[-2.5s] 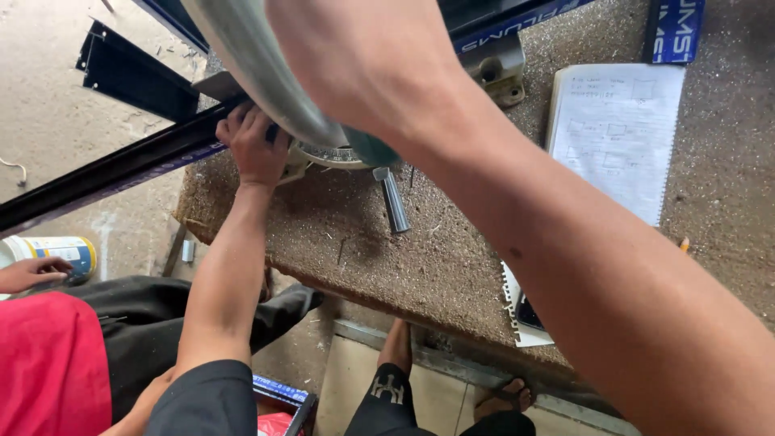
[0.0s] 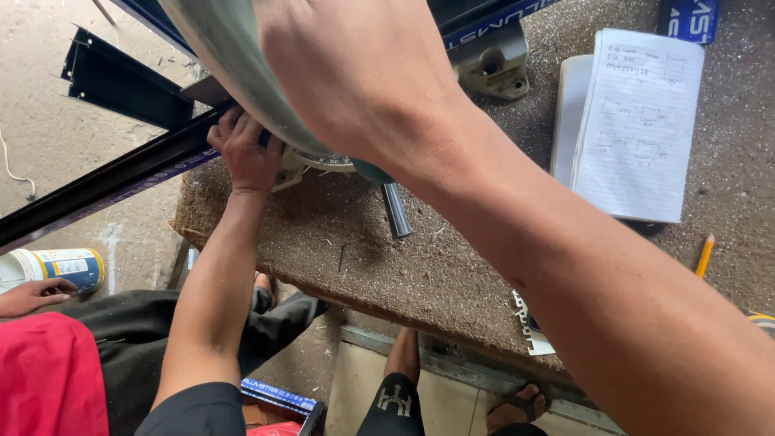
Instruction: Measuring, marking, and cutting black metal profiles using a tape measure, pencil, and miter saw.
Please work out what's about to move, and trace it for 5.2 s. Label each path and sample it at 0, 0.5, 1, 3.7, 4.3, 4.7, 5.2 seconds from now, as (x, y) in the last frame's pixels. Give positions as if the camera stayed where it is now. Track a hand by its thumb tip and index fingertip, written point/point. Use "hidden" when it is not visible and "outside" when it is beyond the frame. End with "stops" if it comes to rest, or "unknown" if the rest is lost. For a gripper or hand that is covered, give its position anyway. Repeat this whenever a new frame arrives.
miter saw: hidden hidden (288, 75) outside stops
black metal profile: (109, 182) (113, 183) (136, 171) (138, 171) (149, 170) (159, 181) (201, 185)
black metal profile: (490, 17) (490, 17) (490, 17) (490, 17) outside outside outside
left hand: (280, 124)/(271, 117) (280, 122)/(272, 117) (288, 119)/(277, 102) (277, 155)/(271, 130) (273, 204)/(275, 158) (296, 250)/(321, 211) (370, 271)/(394, 239)

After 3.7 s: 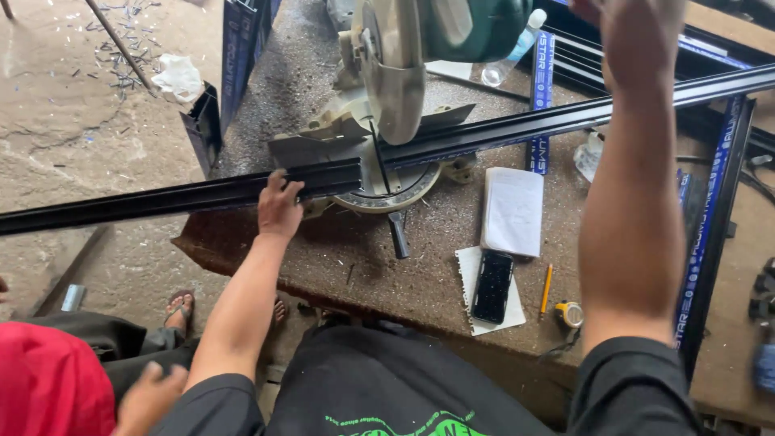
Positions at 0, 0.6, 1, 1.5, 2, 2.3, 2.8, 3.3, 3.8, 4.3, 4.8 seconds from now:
black metal profile: (170, 202) (206, 204) (223, 214) (243, 222) (255, 233) (180, 192) (294, 261) (269, 241) (234, 234) (192, 237) (148, 248)
black metal profile: (581, 116) (557, 125) (560, 151) (612, 169) (574, 183) (524, 164) (470, 177) outside stops
left hand: (296, 205)/(300, 186) (296, 242)/(310, 208) (317, 279)/(344, 250) (361, 300)/(385, 275) (386, 288)/(437, 298) (383, 308)/(402, 282) (373, 309)/(388, 277) (378, 314)/(386, 277) (359, 314)/(353, 282) (327, 288)/(298, 308) (272, 313)/(234, 328)
right hand: outside (524, 124)/(525, 139) (536, 162)/(545, 153) (643, 161)/(633, 164) (625, 163)/(599, 175) (565, 165)/(541, 167) (530, 178)/(507, 175) (485, 251)/(482, 216) (392, 346)/(400, 302) (366, 382)/(381, 331) (308, 410)/(320, 353)

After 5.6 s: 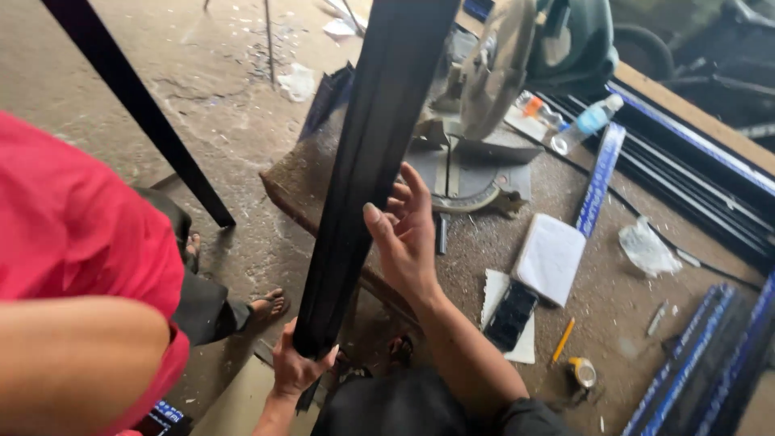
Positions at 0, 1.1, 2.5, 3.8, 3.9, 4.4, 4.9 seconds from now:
black metal profile: (375, 145) (573, 216) (537, 170) stops
yellow tape measure: (582, 372) (582, 372) (589, 372) (574, 309) (603, 303) (621, 261) (586, 244)
left hand: (333, 345)/(300, 316) (384, 232)/(395, 192) (390, 204)/(390, 168) (374, 248)/(365, 252) (336, 218)/(327, 224) (310, 165)/(304, 172) (388, 180)/(391, 188)
right hand: (371, 211)/(406, 169) (555, 221)/(553, 228) (581, 364)/(600, 362) (551, 314)/(551, 313) (576, 301)/(582, 303) (598, 248)/(604, 254) (564, 229)/(570, 239)

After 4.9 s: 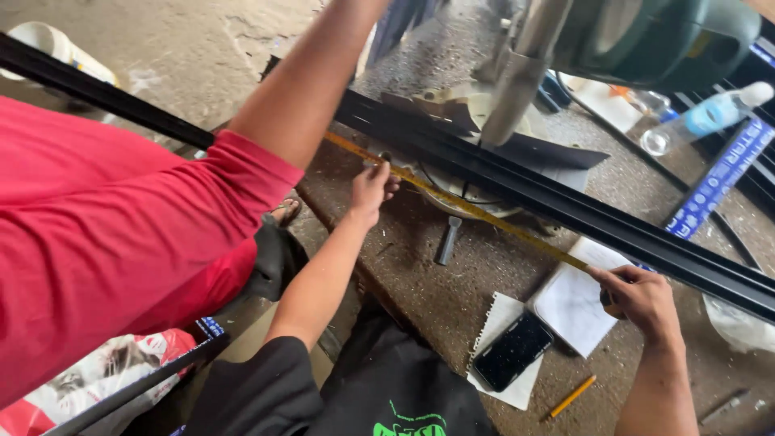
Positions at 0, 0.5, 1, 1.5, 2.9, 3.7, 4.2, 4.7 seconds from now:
black metal profile: (515, 184) (515, 184) (515, 184) (515, 184) (515, 184) (709, 249) (622, 219) (655, 230)
yellow tape measure: (615, 296) (574, 270) (600, 394) (601, 410) hidden outside outside outside
left hand: (387, 164)/(391, 173) (377, 236)/(377, 230) (234, 152)/(233, 164) (386, 293)/(353, 251) (322, 150)/(346, 154) (597, 245)/(620, 223) (577, 235)/(611, 206) (592, 235)/(621, 203)
right hand: (591, 269)/(597, 283) (540, 253)/(548, 264) (562, 352)/(569, 372) (563, 367)/(565, 379) outside (750, 281)/(758, 306) outside outside

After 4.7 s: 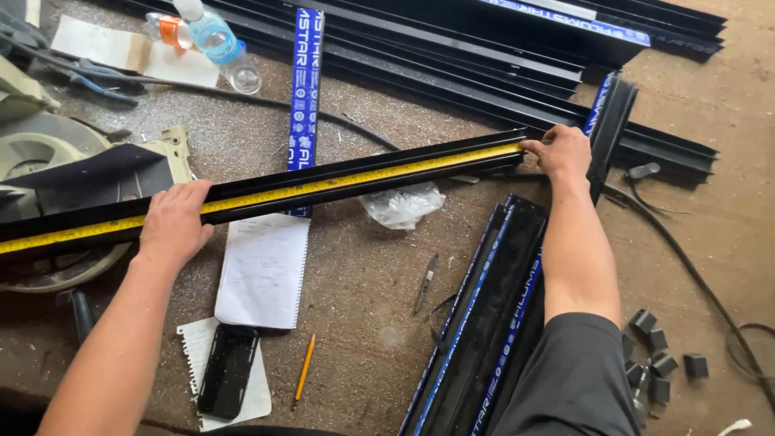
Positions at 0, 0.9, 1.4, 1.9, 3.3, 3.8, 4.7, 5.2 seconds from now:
black metal profile: (218, 203) (197, 209) (145, 224) (145, 224) (98, 252) (73, 247) (120, 232) (94, 234)
yellow tape measure: (545, 150) (525, 184) (408, 252) (437, 243) (419, 245) (408, 220) (381, 196) (381, 197)
left hand: (209, 229)/(209, 184) (217, 234)/(208, 184) (153, 281)/(160, 270) (160, 287)/(167, 282) outside outside (145, 248)/(136, 222) (46, 246)/(35, 250)
right hand: (520, 142)/(545, 142) (492, 171)/(507, 167) (384, 263)/(393, 244) (414, 258)/(418, 239) (399, 230)/(408, 230) (390, 188)/(399, 188) (365, 184)/(372, 184) (367, 184)/(374, 186)

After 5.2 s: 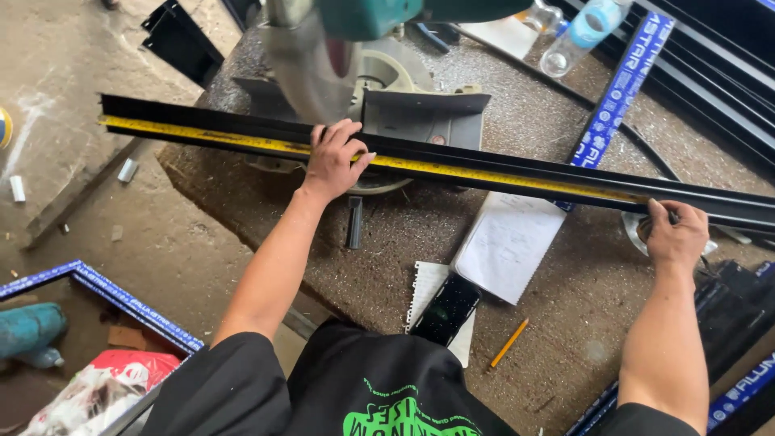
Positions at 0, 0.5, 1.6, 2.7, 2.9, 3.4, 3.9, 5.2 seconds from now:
black metal profile: (418, 160) (392, 155) (393, 155) (377, 149) (382, 150) (380, 154) (378, 161) (382, 163)
yellow tape measure: (664, 220) (662, 222) (654, 251) (611, 256) (605, 247) (606, 238) (606, 232) (591, 239)
left hand: (372, 155)/(362, 155) (314, 145)/(302, 144) (348, 159)/(342, 149) (350, 141)/(338, 150) (348, 141)/(332, 148) (349, 149)/(333, 162) (343, 152)/(334, 162) (342, 154)/(339, 161)
right hand: (654, 202)/(658, 206) (657, 202)/(675, 212) (691, 228)/(688, 242) (612, 250)/(629, 250) (601, 235)/(620, 243) (610, 224)/(634, 237) (619, 218)/(640, 224) (595, 223)/(614, 233)

